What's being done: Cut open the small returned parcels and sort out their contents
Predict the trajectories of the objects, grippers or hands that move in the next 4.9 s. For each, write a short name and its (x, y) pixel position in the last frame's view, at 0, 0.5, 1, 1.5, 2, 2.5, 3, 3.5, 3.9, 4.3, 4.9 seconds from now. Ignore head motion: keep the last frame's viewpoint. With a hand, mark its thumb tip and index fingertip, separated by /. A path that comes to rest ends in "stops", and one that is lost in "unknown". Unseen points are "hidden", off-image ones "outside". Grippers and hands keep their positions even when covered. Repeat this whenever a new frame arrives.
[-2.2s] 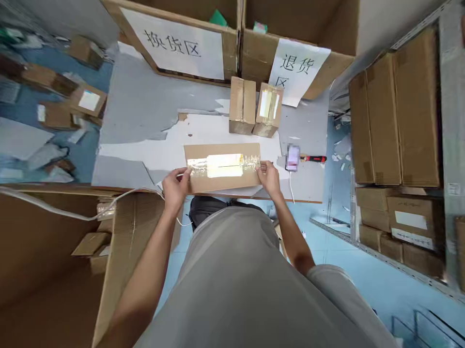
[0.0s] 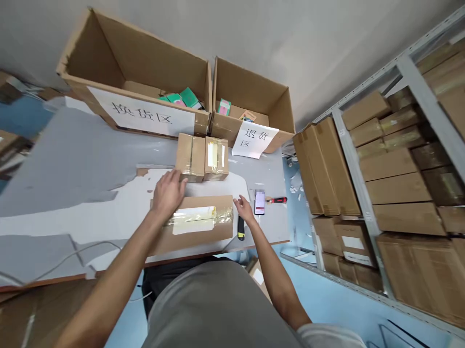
long taped cardboard parcel: (193, 221) (195, 216) (196, 218) (197, 216) (195, 217) (196, 216) (197, 217) (193, 214) (190, 214) (175, 213) (201, 217)
black and yellow utility knife: (240, 226) (240, 229) (241, 231) (181, 222) (168, 225) (162, 224) (180, 223) (242, 212) (237, 213) (230, 220) (228, 215)
left hand: (187, 180)/(186, 173) (168, 218)/(160, 203) (160, 227)/(166, 215) (164, 228)/(170, 215) (163, 229)/(171, 216) (166, 227)/(170, 214) (160, 227)/(165, 215) (161, 224)/(157, 213) (162, 216)/(152, 211) (130, 222)/(123, 219) (178, 230)/(175, 226)
right hand: (233, 199)/(237, 195) (241, 225)/(246, 220) (240, 223)/(245, 217) (190, 224)/(191, 217) (181, 226)/(181, 218) (182, 224)/(177, 218) (200, 218)/(198, 218) (249, 210)/(243, 210) (234, 213)/(230, 210) (228, 214)/(223, 210) (232, 214)/(228, 203)

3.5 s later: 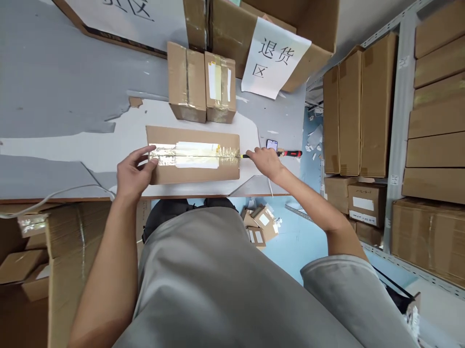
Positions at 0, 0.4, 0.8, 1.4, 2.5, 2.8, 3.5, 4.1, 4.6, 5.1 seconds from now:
long taped cardboard parcel: (194, 155) (191, 154) (174, 151) (203, 159) (200, 158) stops
black and yellow utility knife: (248, 156) (241, 158) (234, 164) (233, 154) (162, 175) (155, 174) (167, 201) (156, 170) (206, 169) (247, 167)
left hand: (158, 159)/(154, 148) (158, 151)/(148, 145) (124, 153)/(117, 149) (180, 168)/(177, 165) (165, 147)/(163, 136) (164, 148)/(163, 136) (165, 149)/(163, 138) (162, 146)/(158, 137) (163, 146)/(158, 138) (178, 147)/(177, 131)
right hand: (255, 156)/(250, 157) (239, 159)/(235, 156) (232, 160)/(228, 156) (235, 156)/(232, 144) (162, 180)/(170, 162) (157, 180)/(168, 164) (170, 211)/(179, 196) (162, 183)/(169, 166) unknown

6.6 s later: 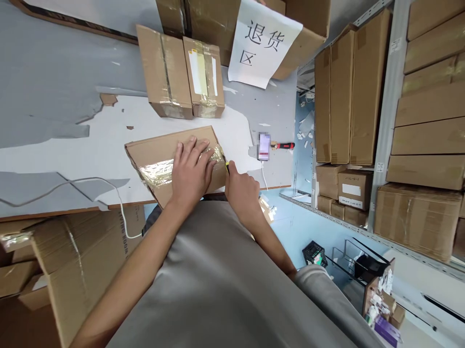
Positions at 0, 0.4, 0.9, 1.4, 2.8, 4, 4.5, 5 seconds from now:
long taped cardboard parcel: (177, 164) (177, 163) (178, 164) (179, 163) (142, 176) (206, 173) (208, 172) (211, 171)
black and yellow utility knife: (228, 166) (228, 167) (229, 169) (233, 176) (213, 164) (192, 175) (182, 173) (255, 172)
left hand: (213, 161)/(217, 151) (215, 161)/(218, 153) (216, 162)/(219, 154) (217, 161)/(220, 154) (108, 196)/(107, 176) (180, 177)/(182, 168) (181, 176)/(182, 168) (182, 173)/(179, 168)
right hand: (231, 175)/(231, 161) (229, 175)/(230, 160) (232, 179)/(232, 167) (231, 181)/(233, 165) (209, 154)/(209, 163) (193, 180)/(192, 171) (193, 175)/(190, 173) (263, 176)/(256, 173)

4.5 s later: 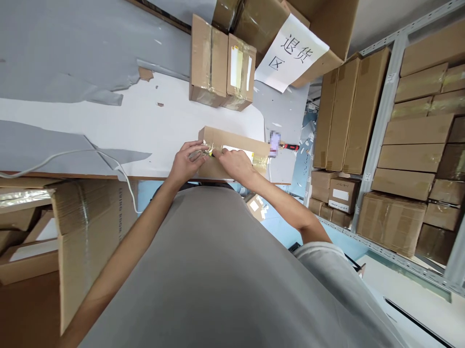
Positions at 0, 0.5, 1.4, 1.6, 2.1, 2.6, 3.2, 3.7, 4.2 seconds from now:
long taped cardboard parcel: (232, 156) (234, 156) (227, 154) (226, 155) (216, 149) (236, 152) stops
black and yellow utility knife: (212, 153) (269, 163) (261, 164) (262, 164) (259, 157) (262, 151) (257, 155) (222, 161) (218, 168)
left hand: (211, 155)/(208, 150) (211, 153)/(206, 149) (205, 143)/(200, 147) (202, 143)/(198, 147) (178, 138)/(176, 144) unknown
right hand: (223, 156)/(217, 154) (277, 168)/(269, 164) (261, 165)/(256, 162) (261, 165)/(255, 163) (260, 157)/(253, 158) (267, 155)/(261, 147) (255, 157)/(252, 146) (220, 163)/(221, 150) (219, 172)/(218, 159)

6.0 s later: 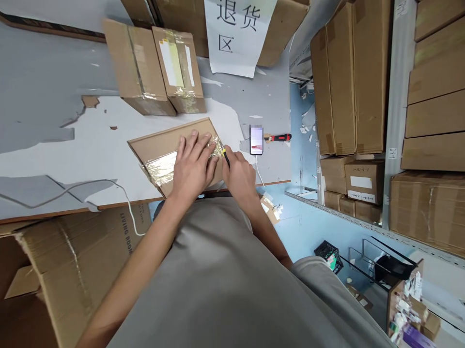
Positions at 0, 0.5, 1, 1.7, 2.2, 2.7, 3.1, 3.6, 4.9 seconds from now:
long taped cardboard parcel: (179, 158) (175, 157) (179, 162) (142, 173) (198, 160) (199, 163) (197, 162) stops
black and yellow utility knife: (226, 158) (218, 144) (234, 174) (216, 164) (244, 157) (245, 159) (255, 166) (246, 163) hidden
left hand: (218, 159)/(222, 141) (215, 154)/(220, 139) (214, 160)/(219, 145) (123, 187)/(123, 165) (162, 168)/(158, 162) (161, 168)/(158, 182) (158, 171)/(156, 179) (158, 180)/(139, 161) (173, 191)/(150, 172)
right hand: (226, 160)/(223, 148) (224, 153)/(221, 149) (238, 182)/(237, 168) (206, 152)/(210, 159) (243, 160)/(241, 163) (242, 163)/(240, 165) (254, 155)/(250, 159) (241, 153)/(242, 150) (228, 133)/(227, 121)

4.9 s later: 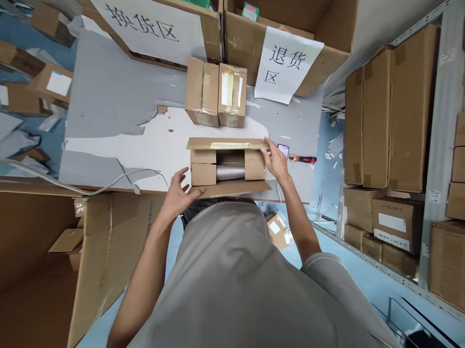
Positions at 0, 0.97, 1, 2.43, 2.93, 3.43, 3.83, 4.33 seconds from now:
blue book with white paper sheet: (230, 171) (230, 171) (230, 171) hidden (241, 164) (220, 182) hidden hidden
left hand: (203, 189)/(190, 169) (234, 180)/(239, 168) (234, 180)/(238, 167) unknown
right hand: (260, 147)/(261, 137) (228, 160)/(230, 153) (227, 164)/(231, 155) (250, 189)/(255, 157) (245, 189)/(255, 156) (236, 171)/(234, 168) (240, 174)/(238, 173) (254, 167)/(248, 165)

